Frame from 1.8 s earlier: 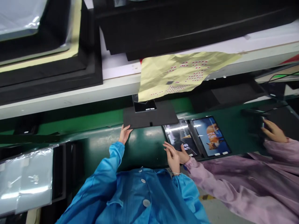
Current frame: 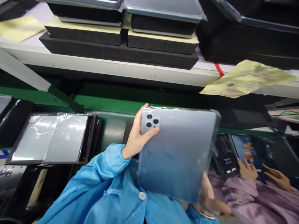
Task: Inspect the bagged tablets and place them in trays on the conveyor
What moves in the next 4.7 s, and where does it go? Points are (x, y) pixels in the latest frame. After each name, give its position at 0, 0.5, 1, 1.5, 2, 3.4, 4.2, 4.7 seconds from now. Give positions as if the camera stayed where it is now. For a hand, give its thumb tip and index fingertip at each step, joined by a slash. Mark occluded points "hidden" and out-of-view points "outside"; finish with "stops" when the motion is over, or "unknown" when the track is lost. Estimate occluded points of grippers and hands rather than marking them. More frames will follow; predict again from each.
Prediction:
light blue bagged tablet: (177, 154) (180, 160) (195, 161) (197, 166) (190, 165) (153, 166) (156, 156) (139, 155)
left hand: (158, 128)/(147, 108) (148, 125)/(145, 136) (178, 176)/(169, 182) (173, 180)/(172, 185) (169, 175)/(168, 180) (134, 149)/(137, 146) (157, 154)/(158, 153) (113, 139)/(111, 121)
right hand: (212, 194)/(192, 168) (186, 175)/(190, 167) (191, 181)/(197, 171) (194, 184)/(196, 175) (187, 180)/(192, 171) (164, 162)/(162, 156) (168, 172)/(174, 166) unknown

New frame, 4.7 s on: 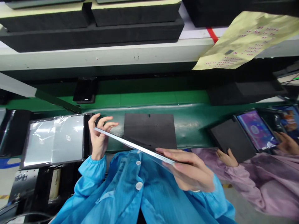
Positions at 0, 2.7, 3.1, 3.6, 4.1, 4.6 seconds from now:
light blue bagged tablet: (135, 146) (181, 160) (176, 161) (171, 164) (146, 133) (148, 134)
left hand: (104, 134)/(102, 116) (131, 141)/(130, 132) (122, 154)/(126, 152) (118, 144)/(124, 143) (125, 115)/(117, 98) (127, 116)/(120, 95)

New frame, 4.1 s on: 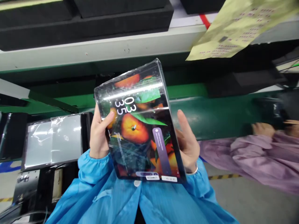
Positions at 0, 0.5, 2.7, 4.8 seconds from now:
light blue bagged tablet: (139, 128) (142, 129) (174, 114) (219, 125)
gray bagged tablet: (88, 88) (88, 88) (88, 88) (114, 133)
black foam tray: hidden hidden (123, 98) (125, 123)
left hand: (116, 111)/(109, 95) (118, 111)/(109, 90) (125, 98)/(124, 99) (132, 135)/(130, 131)

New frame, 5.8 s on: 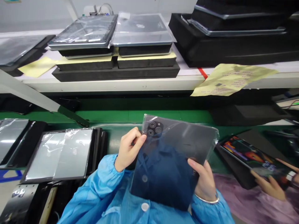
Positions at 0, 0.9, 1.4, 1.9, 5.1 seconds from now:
gray bagged tablet: (172, 162) (141, 147) (142, 151) (126, 154) (117, 148)
left hand: (144, 135)/(139, 145) (133, 146)/(130, 142) (135, 155)/(133, 153) (120, 160)/(116, 157) (136, 141)/(135, 136)
right hand: (186, 158)/(185, 155) (152, 140)/(154, 140) (145, 154)/(146, 150) (131, 157)/(132, 152) (162, 140)/(161, 140)

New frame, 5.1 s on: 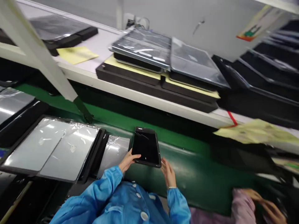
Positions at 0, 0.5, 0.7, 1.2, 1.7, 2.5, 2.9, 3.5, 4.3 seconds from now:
gray bagged tablet: (146, 147) (156, 164) (158, 165) (192, 169) (198, 197) (148, 168) (145, 165) (117, 158) (117, 156)
left hand: (141, 156)/(139, 149) (150, 162)/(146, 163) (153, 158)/(151, 157) (154, 150)/(152, 154) (176, 161)/(163, 161) (141, 159)/(138, 153) (138, 161)/(135, 154) (109, 158)/(104, 151) (121, 155)/(119, 146)
right hand: (165, 162)/(162, 160) (163, 171)/(166, 166) (161, 170)/(168, 159) (191, 173)/(186, 166) (203, 194)/(194, 183) (156, 165)/(158, 164) unknown

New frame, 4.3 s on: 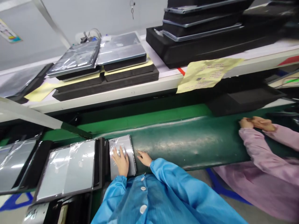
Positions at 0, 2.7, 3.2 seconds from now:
black-screened bagged tablet: hidden (148, 131) (160, 138)
left hand: (125, 154)/(120, 147) (146, 141)/(144, 143) (146, 146)/(148, 148)
right hand: (136, 156)/(136, 152) (154, 135)/(156, 134) (169, 147)/(169, 147)

